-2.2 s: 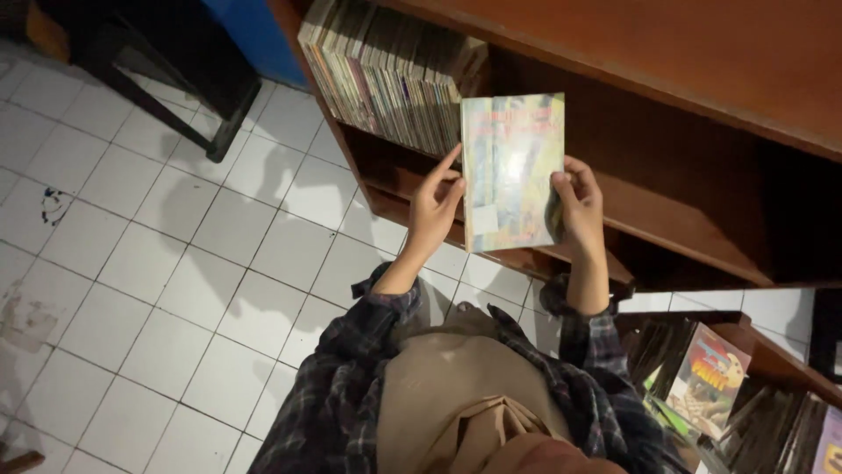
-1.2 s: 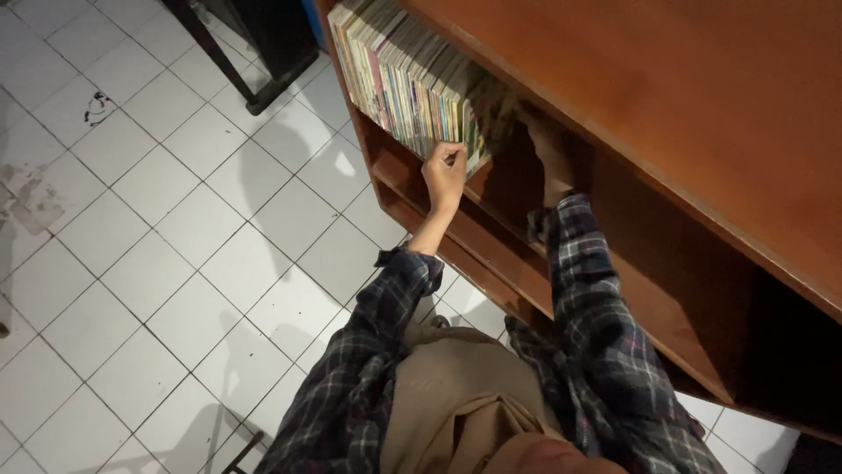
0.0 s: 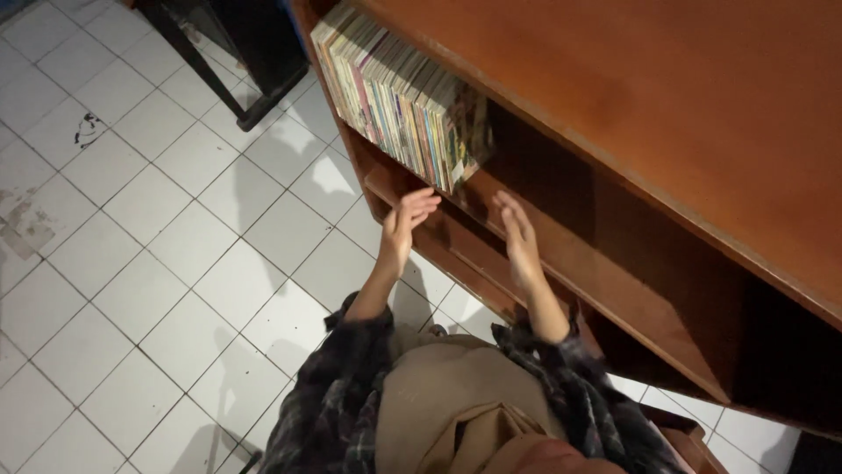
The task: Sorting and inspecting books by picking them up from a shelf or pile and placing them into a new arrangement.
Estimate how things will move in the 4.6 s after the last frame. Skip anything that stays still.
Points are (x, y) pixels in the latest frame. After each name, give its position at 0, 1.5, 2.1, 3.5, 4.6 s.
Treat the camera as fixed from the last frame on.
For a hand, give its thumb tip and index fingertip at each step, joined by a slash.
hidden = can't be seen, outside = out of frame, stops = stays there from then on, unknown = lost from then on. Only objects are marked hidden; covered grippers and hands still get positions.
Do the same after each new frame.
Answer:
left hand: (410, 195)/(432, 187) (398, 297)/(442, 287) (399, 327)/(444, 318) (469, 383)/(514, 375) (464, 371)/(507, 369)
right hand: (505, 207)/(498, 190) (486, 359)/(482, 311) (479, 399)/(481, 347) (552, 471)/(551, 407) (538, 464)/(542, 404)

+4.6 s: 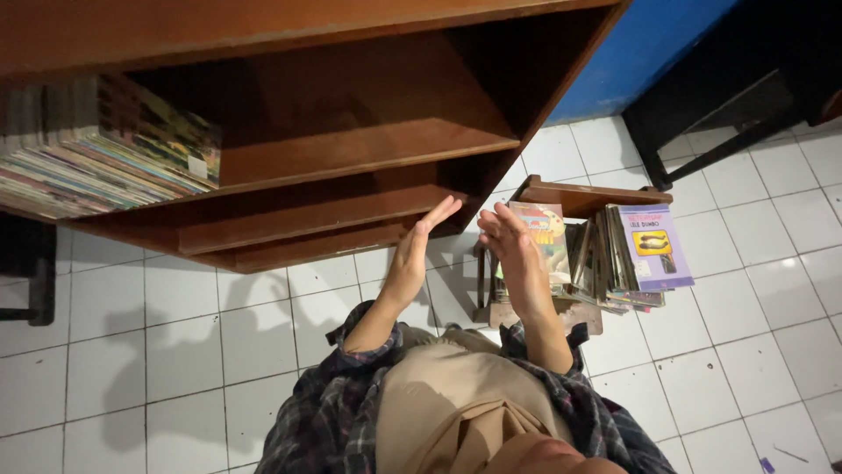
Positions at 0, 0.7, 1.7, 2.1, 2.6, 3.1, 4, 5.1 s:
purple 'Beternak Lele Dumbo' book: (654, 246) (654, 246) (654, 246) (654, 246) (654, 246) (654, 246) (654, 246) (552, 195)
left hand: (422, 223)/(452, 197) (439, 217)/(469, 190) (479, 222)/(506, 194) (484, 218)/(512, 192) (494, 218)/(522, 193) (508, 213)/(536, 189) (511, 217)/(512, 193) (510, 236)/(500, 219)
right hand: (526, 235)/(499, 204) (544, 231)/(516, 201) (579, 231)/(545, 202) (584, 227)/(550, 198) (590, 231)/(558, 202) (605, 228)/(572, 200) (554, 205)/(566, 186) (547, 226)/(563, 222)

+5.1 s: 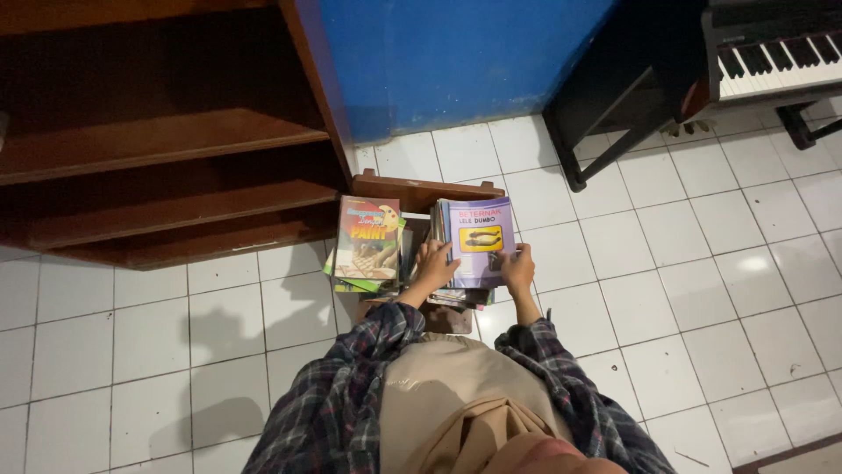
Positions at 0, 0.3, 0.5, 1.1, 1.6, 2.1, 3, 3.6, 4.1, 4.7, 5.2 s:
purple 'Beternak Lele Dumbo' book: (482, 242) (475, 229) (480, 218) (456, 292) (448, 312) (452, 307) (465, 313) (426, 323) (384, 329) (372, 339) (321, 377)
left hand: (460, 262)/(451, 244) (469, 226)/(447, 212) (462, 208)/(449, 177) (435, 242)/(429, 194) (427, 252)/(419, 202) (421, 248)/(412, 202) (424, 252)/(412, 201) (410, 256)/(396, 202) (399, 257)/(381, 203) (387, 257)/(370, 205) (375, 264)/(359, 209)
right hand: (497, 252)/(512, 247) (498, 239)/(510, 229) (520, 221)/(531, 199) (541, 243)/(550, 209) (538, 247)/(544, 211) (537, 244)/(542, 205) (536, 250)/(543, 212) (527, 248)/(534, 210) (512, 240)/(515, 202) (501, 239)/(505, 200) (487, 251)/(493, 211)

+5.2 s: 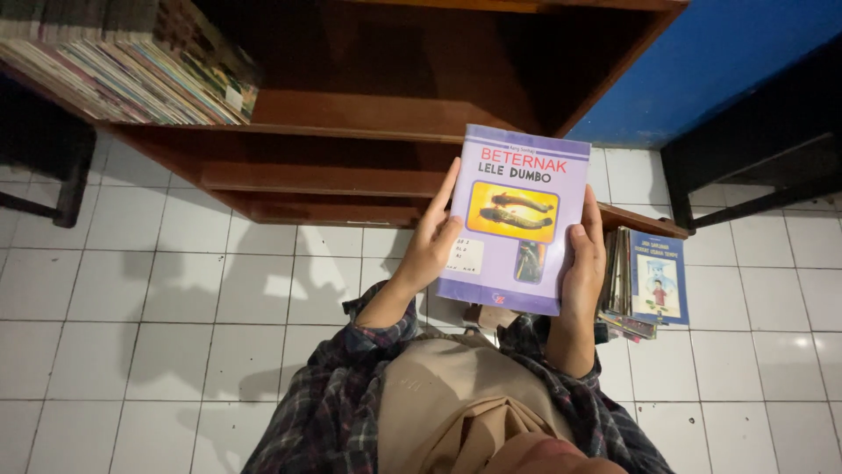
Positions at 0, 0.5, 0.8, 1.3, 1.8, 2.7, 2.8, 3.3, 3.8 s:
purple 'Beternak Lele Dumbo' book: (513, 219) (496, 223) (491, 222) (505, 206) (508, 192) (492, 198) (485, 203) (464, 224) (448, 226)
left hand: (458, 221)/(453, 164) (440, 224)/(438, 167) (438, 222)/(433, 166) (452, 208)/(446, 152) (456, 200)/(445, 146) (438, 205)/(429, 148) (432, 209)/(423, 153) (410, 228)/(403, 171) (395, 233)/(385, 177)
right hand: (575, 229)/(588, 189) (559, 233)/(573, 194) (552, 228)/(566, 189) (568, 214)/(580, 176) (570, 195)/(578, 157) (552, 202)/(560, 165) (549, 208)/(557, 170) (528, 229)/(536, 191) (509, 229)/(516, 190)

